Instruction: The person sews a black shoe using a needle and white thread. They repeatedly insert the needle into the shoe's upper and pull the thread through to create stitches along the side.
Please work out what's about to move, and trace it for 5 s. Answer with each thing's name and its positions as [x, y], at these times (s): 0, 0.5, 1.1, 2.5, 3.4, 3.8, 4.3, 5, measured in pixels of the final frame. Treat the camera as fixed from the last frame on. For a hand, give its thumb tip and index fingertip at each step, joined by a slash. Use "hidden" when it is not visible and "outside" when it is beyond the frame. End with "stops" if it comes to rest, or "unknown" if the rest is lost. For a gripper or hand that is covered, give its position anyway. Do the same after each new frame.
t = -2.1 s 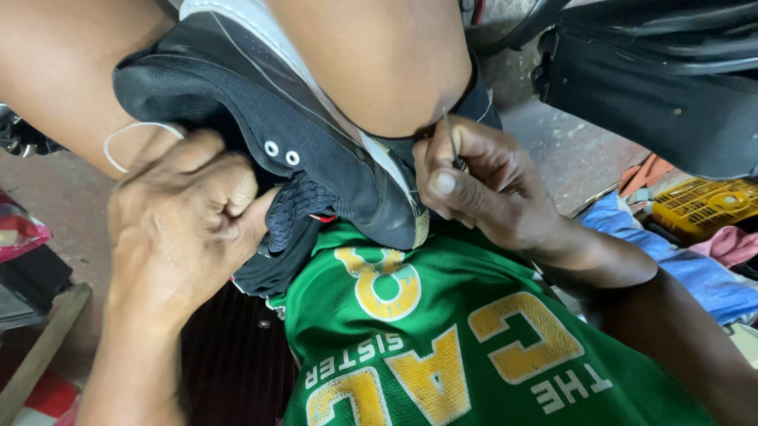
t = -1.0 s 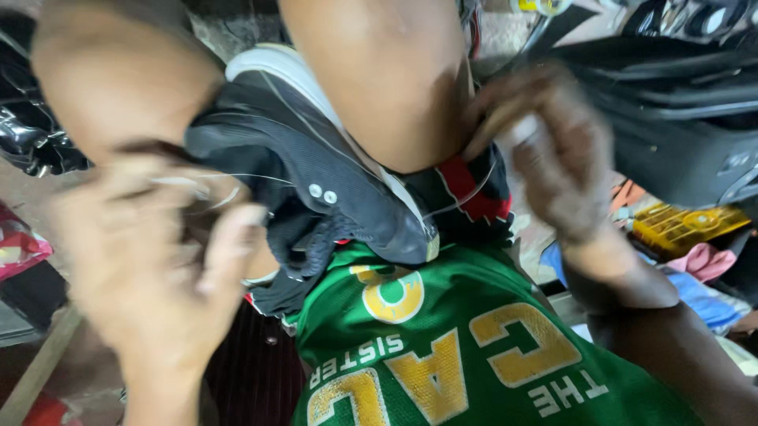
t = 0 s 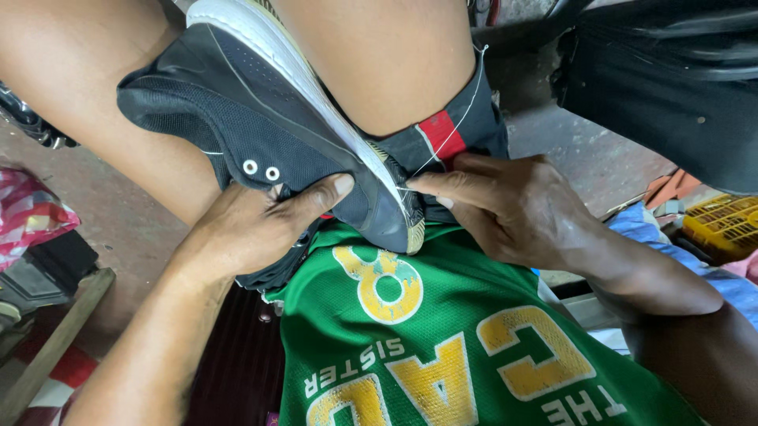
black sneaker with white sole: [278, 133] [267, 125] [268, 112] [251, 116] [263, 136] [308, 130] stops
stitching awl needle: [415, 189] [408, 187] [408, 168] [386, 162] [402, 177] [442, 165] [448, 163] [436, 170]
white thread: [456, 128] [456, 128] [456, 128] [456, 128] [224, 159] [171, 189] [271, 146] [267, 150]
left hand: [340, 185]/[342, 174] [335, 179]/[338, 169] [343, 165]/[349, 161] [332, 161]/[338, 162] [246, 213]/[234, 202] [10, 197]/[41, 213] [247, 202]/[175, 120] [223, 144]/[249, 154]
right hand: [458, 201]/[419, 177] [456, 200]/[413, 173] [462, 215]/[417, 162] [436, 193]/[399, 154] [424, 181]/[423, 175] [463, 170]/[454, 156] [465, 169]/[456, 158] [468, 176]/[454, 163]

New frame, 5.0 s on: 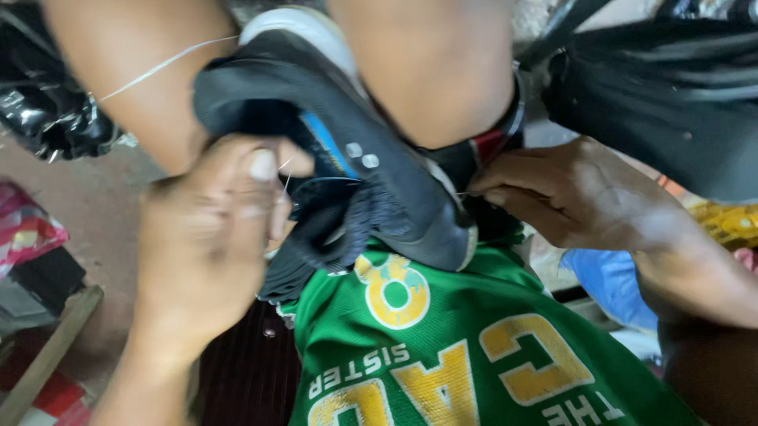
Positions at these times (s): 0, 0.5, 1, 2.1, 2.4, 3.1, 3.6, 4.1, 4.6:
black sneaker with white sole: [341, 148] [321, 152] [308, 163] [310, 157] [308, 154] [353, 144] [332, 151] stops
stitching awl needle: [465, 194] [453, 203] [448, 206] [454, 204] [471, 201] [501, 191] [502, 202] [503, 212] [566, 98]
white thread: [284, 172] [93, 122] [229, 193] [231, 189] [445, 208] [458, 193] [437, 217] [445, 233] [461, 227]
left hand: [267, 170]/[288, 180] [327, 182]/[338, 166] [346, 202]/[360, 186] [336, 217]/[349, 204] [338, 214]/[350, 203] [425, 266]/[422, 235] [448, 213]/[449, 200] [482, 255]/[479, 153] [507, 285]/[447, 140]
right hand: [499, 200]/[484, 187] [502, 215]/[484, 196] [497, 222]/[475, 206] [491, 211]/[488, 198] [475, 201]/[518, 186] [506, 195]/[561, 184] [476, 236]/[472, 184] [483, 229]/[488, 227] [550, 142]/[558, 104]

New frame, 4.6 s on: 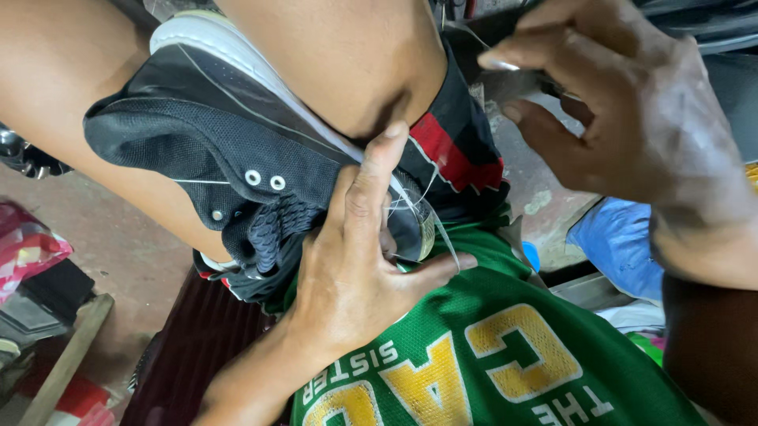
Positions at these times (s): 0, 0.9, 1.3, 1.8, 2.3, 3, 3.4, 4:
stitching awl needle: [509, 66] [509, 180] [509, 219] [457, 190] [436, 186] [433, 183] [431, 182] hidden
white thread: [432, 213] [428, 225] [453, 238] [426, 158] [140, 215] [109, 178] [89, 178] [73, 161]
left hand: [466, 273]/[385, 124] [478, 283]/[366, 117] [454, 279]/[407, 159] [247, 210]/[222, 226] [12, 225]/[22, 238] [286, 211]/[264, 215] [287, 205]/[287, 194] [304, 210]/[284, 222]
right hand: [500, 117]/[501, 74] [636, 49]/[636, 13] [488, 209]/[459, 182] [416, 249]/[422, 160] [401, 241]/[401, 152] [456, 241]/[428, 126] [440, 202]/[460, 183] [392, 202]/[420, 204]

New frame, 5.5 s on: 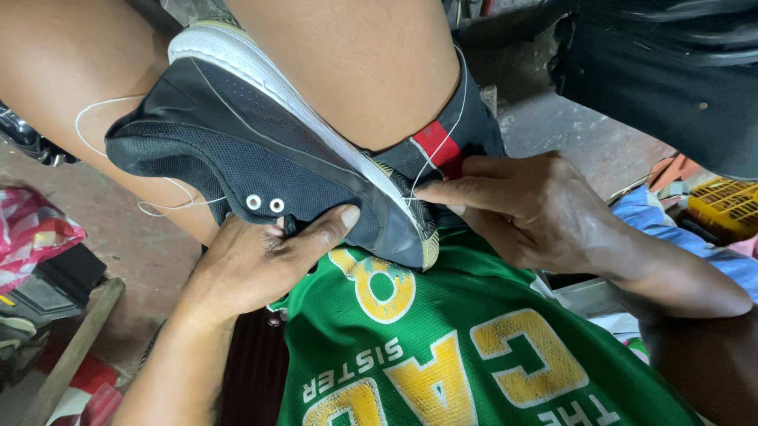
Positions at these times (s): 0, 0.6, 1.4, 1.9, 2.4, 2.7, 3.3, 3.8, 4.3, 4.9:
black sneaker with white sole: [275, 160] [274, 160] [269, 159] [281, 161] [282, 157] [282, 157] [282, 157] [293, 148] [287, 157] [295, 150]
stitching awl needle: [417, 199] [418, 203] [410, 200] [416, 198] [421, 196] [419, 192] [421, 191] [423, 191] [418, 190] [446, 176]
white thread: [101, 151] [101, 151] [101, 151] [101, 151] [251, 241] [190, 243] [103, 139] [113, 176] [128, 182] [134, 171]
left hand: [346, 218]/[343, 209] [345, 219]/[350, 211] [357, 211]/[359, 196] [355, 220]/[343, 240] [219, 245]/[215, 240] outside [284, 231]/[274, 221] [305, 206]/[300, 200] [312, 207]/[312, 189] [330, 206]/[337, 195]
right hand: [468, 204]/[426, 186] [474, 210]/[423, 190] [460, 222]/[429, 199] [450, 223]/[422, 196] [450, 194]/[448, 191] [444, 203]/[439, 190] [440, 204]/[440, 188] [441, 201]/[440, 188] [460, 193]/[427, 186] [447, 191]/[450, 184]

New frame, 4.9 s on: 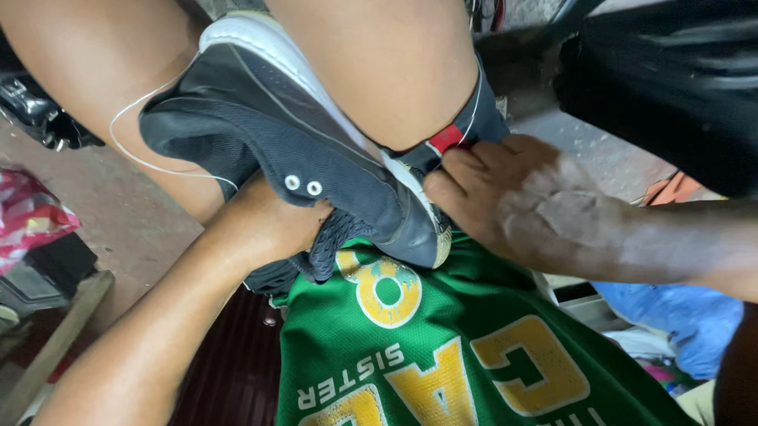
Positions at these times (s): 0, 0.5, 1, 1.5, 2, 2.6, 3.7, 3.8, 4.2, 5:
stitching awl needle: [454, 182] [481, 171] [471, 190] [496, 189] [524, 189] [535, 199] hidden hidden [460, 198] [456, 175]
white thread: [136, 160] [439, 182] [449, 180] [433, 201] [456, 211] [446, 214] [461, 233] [446, 187] [437, 195] [203, 153]
left hand: [333, 207]/[341, 196] [332, 193]/[343, 172] [437, 256]/[419, 233] [414, 210]/[417, 189] [419, 244]/[450, 138] [459, 258]/[437, 124] [453, 273]/[428, 156] [356, 246]/[340, 208] [290, 198]/[244, 224] [204, 179]/[145, 133]
right hand: [455, 197]/[458, 189] [476, 185]/[532, 155] [476, 197]/[543, 174] [443, 210]/[438, 177] [483, 220]/[486, 206] [476, 213]/[467, 194] [488, 216]/[464, 182] [532, 196]/[506, 165] [418, 251]/[430, 166] [418, 224]/[431, 151]

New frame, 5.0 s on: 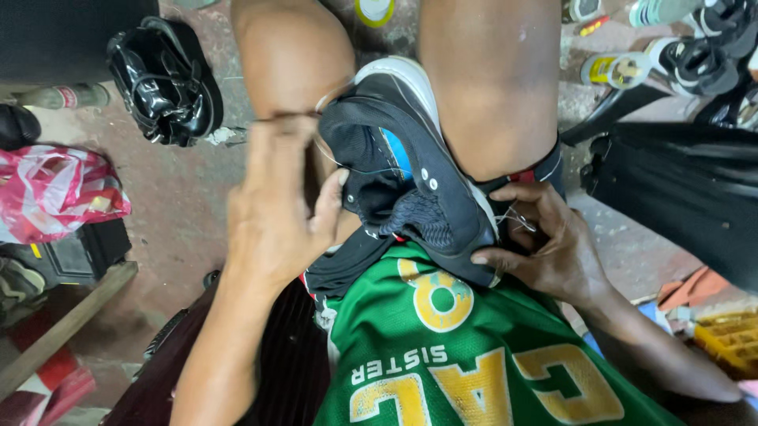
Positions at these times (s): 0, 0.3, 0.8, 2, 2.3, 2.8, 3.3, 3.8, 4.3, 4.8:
black sneaker with white sole: [409, 172] [410, 171] [409, 169] [407, 171] [406, 171] [407, 169] [413, 159] [406, 149] [387, 160] [386, 161]
stitching awl needle: [519, 219] [519, 217] [516, 225] [563, 228] [578, 229] [484, 220] [481, 186] [480, 211] [479, 233] [474, 231]
white thread: [332, 160] [357, 171] [226, 193] [499, 236] [510, 231] [311, 197] [308, 193] [513, 208] [510, 190] [510, 190]
left hand: [336, 177]/[313, 134] [320, 170]/[317, 159] [81, 194]/[89, 188] [401, 210]/[373, 217] [407, 222]/[412, 204] [416, 225]/[399, 217] [427, 234]/[424, 209] [454, 220]/[442, 201] [439, 220]/[424, 213] [437, 221]/[428, 221]
right hand: [478, 256]/[501, 196] [479, 255]/[499, 196] [475, 261]/[493, 197] [497, 267]/[512, 231] [549, 236]/[555, 241] [459, 224]/[483, 232] [469, 198]/[478, 209] [584, 194]/[561, 179] [514, 250]/[488, 225] [514, 253]/[484, 224]

